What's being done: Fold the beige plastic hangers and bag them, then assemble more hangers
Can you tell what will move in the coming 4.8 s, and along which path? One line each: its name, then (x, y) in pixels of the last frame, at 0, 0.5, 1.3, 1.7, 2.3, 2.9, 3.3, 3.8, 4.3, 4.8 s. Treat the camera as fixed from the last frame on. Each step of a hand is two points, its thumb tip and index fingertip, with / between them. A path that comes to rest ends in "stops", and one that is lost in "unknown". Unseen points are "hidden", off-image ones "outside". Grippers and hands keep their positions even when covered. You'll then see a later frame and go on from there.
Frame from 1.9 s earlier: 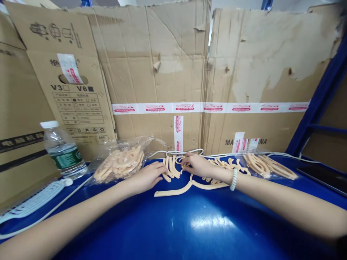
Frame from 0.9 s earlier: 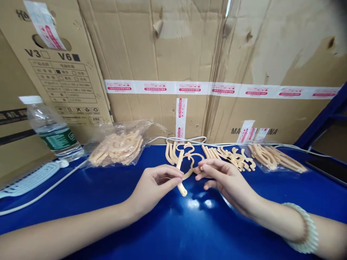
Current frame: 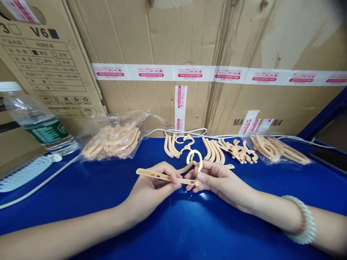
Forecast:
beige hanger hook: (197, 160) (194, 162) (194, 169) (193, 166) (181, 160) (179, 158) (172, 164) hidden hidden hidden
beige curved hanger arm: (164, 177) (165, 186) (165, 193) (169, 178) (163, 172) (160, 170) (160, 168) (159, 169) (160, 172) (162, 173)
beige curved hanger arm: (208, 149) (208, 149) (208, 149) (208, 149) (207, 148) (198, 140) (186, 148) (174, 168) (200, 164) (202, 166)
left hand: (180, 182)/(174, 186) (183, 186)/(179, 194) (186, 194)/(178, 203) (186, 190)/(176, 179) (187, 187)/(172, 176) (186, 183)/(170, 173) (186, 183)/(170, 174) (186, 185)/(179, 176) (186, 188)/(172, 178) (187, 192)/(175, 183)
right hand: (194, 174)/(194, 177) (192, 177)/(197, 180) (188, 181)/(197, 184) (189, 184)/(195, 187) (204, 155)/(200, 154) (210, 136)/(207, 137) (200, 158)/(200, 146) (188, 191)/(182, 173) (189, 187)/(190, 180) (189, 189)/(190, 184)

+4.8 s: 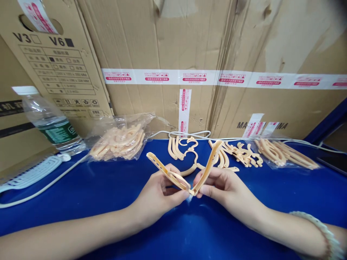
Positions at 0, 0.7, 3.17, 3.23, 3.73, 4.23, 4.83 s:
beige hanger hook: hidden (186, 160) (197, 155) stops
beige curved hanger arm: (168, 174) (165, 170) (186, 179) (187, 179) (187, 180) (186, 180) (183, 180)
beige curved hanger arm: (208, 168) (217, 171) (220, 177) stops
left hand: (193, 194)/(181, 185) (189, 185)/(176, 179) (176, 187)/(183, 190) (176, 187)/(183, 190) (177, 186)/(184, 190) (176, 187)/(183, 188) (174, 181)/(181, 179)
right hand: (195, 191)/(195, 186) (197, 188)/(202, 181) unknown

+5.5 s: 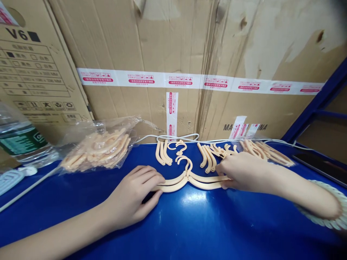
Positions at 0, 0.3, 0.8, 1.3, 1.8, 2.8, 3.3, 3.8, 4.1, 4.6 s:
beige hanger hook: (182, 149) (182, 149) (182, 149) (182, 149) (176, 148) (190, 153) (192, 200) (180, 200) (186, 175) (187, 179)
beige curved hanger arm: (158, 155) (158, 155) (158, 155) (158, 155) (157, 154) (148, 150) (163, 170) (160, 170) (154, 175) (155, 184)
left hand: (159, 189)/(166, 187) (158, 187)/(165, 184) (158, 184)/(163, 178) (150, 160)/(161, 159) (148, 163)/(162, 160) (148, 161)/(154, 165) (168, 187)/(171, 189) (169, 192)/(163, 191) (165, 193)/(151, 178) (172, 198)/(166, 197)
right hand: (227, 181)/(228, 180) (227, 177)/(226, 177) (224, 175)/(225, 175) (199, 152)/(194, 152) (182, 151)/(179, 154) (193, 153)/(192, 154) (196, 187)/(186, 179) (187, 188)/(191, 188) (187, 188)/(193, 177) (185, 196)/(188, 192)

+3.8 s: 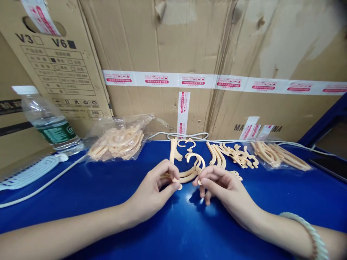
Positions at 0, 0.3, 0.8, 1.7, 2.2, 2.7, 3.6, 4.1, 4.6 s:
beige hanger hook: (201, 181) (204, 162) (206, 165) (199, 168) (200, 172) (195, 174) (179, 161) (176, 167) (178, 169)
beige curved hanger arm: (173, 162) (167, 167) (168, 174) (169, 196) (169, 189) (173, 178) (167, 169) stops
beige curved hanger arm: (213, 154) (213, 154) (213, 154) (213, 154) (213, 154) (213, 154) (210, 139) (201, 148) (199, 163)
left hand: (182, 182)/(176, 181) (178, 183)/(166, 169) (184, 188)/(179, 187) (186, 195)/(184, 205) (189, 198)/(180, 197) (194, 200)/(184, 187) (188, 184)/(177, 175) (187, 187)/(176, 176) (188, 189)/(178, 177)
right hand: (199, 180)/(202, 180) (199, 179)/(204, 171) (197, 186)/(199, 183) (195, 186)/(198, 189) (192, 190)/(198, 191) (191, 195)/(192, 197) (215, 139)/(212, 139) (202, 167)/(204, 161) (192, 185)/(192, 184)

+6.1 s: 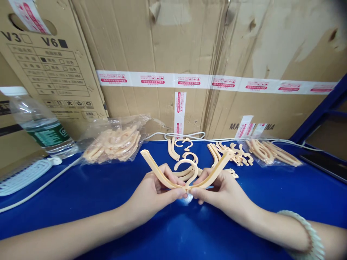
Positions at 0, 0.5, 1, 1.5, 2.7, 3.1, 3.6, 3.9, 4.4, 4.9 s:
beige hanger hook: (188, 167) (201, 157) (198, 158) (198, 157) (191, 155) stops
beige curved hanger arm: (162, 176) (174, 179) (179, 186) (179, 186) (174, 180) stops
beige curved hanger arm: (214, 176) (224, 183) (219, 184) (218, 183) (212, 179) stops
left hand: (188, 191)/(172, 185) (172, 171)/(165, 171) (165, 181)/(163, 186) (169, 182)/(170, 184) (165, 180)/(169, 180) (163, 173)/(165, 174) (162, 169)/(164, 170) (161, 167)/(164, 167) (160, 161)/(163, 160) (166, 156)/(178, 158)
right hand: (188, 195)/(195, 191) (237, 181)/(236, 179) (236, 183)/(232, 181) (233, 179)/(229, 170) (227, 175)/(223, 165) (236, 169)/(235, 170) (240, 167)/(241, 174) (241, 166)/(241, 173) (241, 161)/(242, 166) (196, 147)/(188, 146)

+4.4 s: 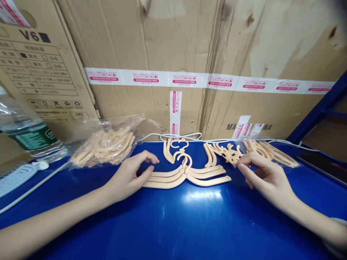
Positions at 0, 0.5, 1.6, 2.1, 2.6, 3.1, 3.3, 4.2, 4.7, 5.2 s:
beige hanger hook: (184, 145) (185, 145) (202, 146) (193, 160) (199, 167) (190, 169) (190, 169) (193, 175) (191, 178) (182, 163)
beige curved hanger arm: (165, 152) (166, 152) (165, 152) (170, 175) (158, 185) (158, 198) (158, 200) (163, 196) (168, 181) (161, 173)
left hand: (153, 165)/(156, 164) (160, 159)/(172, 161) (162, 160)/(166, 166) (179, 192)/(174, 176) (175, 191)/(173, 199) (177, 197)/(180, 207) (176, 199)/(182, 208) (180, 202)/(183, 208) (182, 198)/(177, 187) (181, 193)/(175, 181)
right hand: (238, 165)/(238, 169) (192, 149)/(184, 148) (208, 139)/(206, 141) (198, 177)/(199, 172) (192, 185)/(194, 185) (188, 187)/(187, 188) (188, 187)/(189, 189) (187, 193)/(195, 193) (184, 199)/(188, 198) (200, 160)/(199, 160)

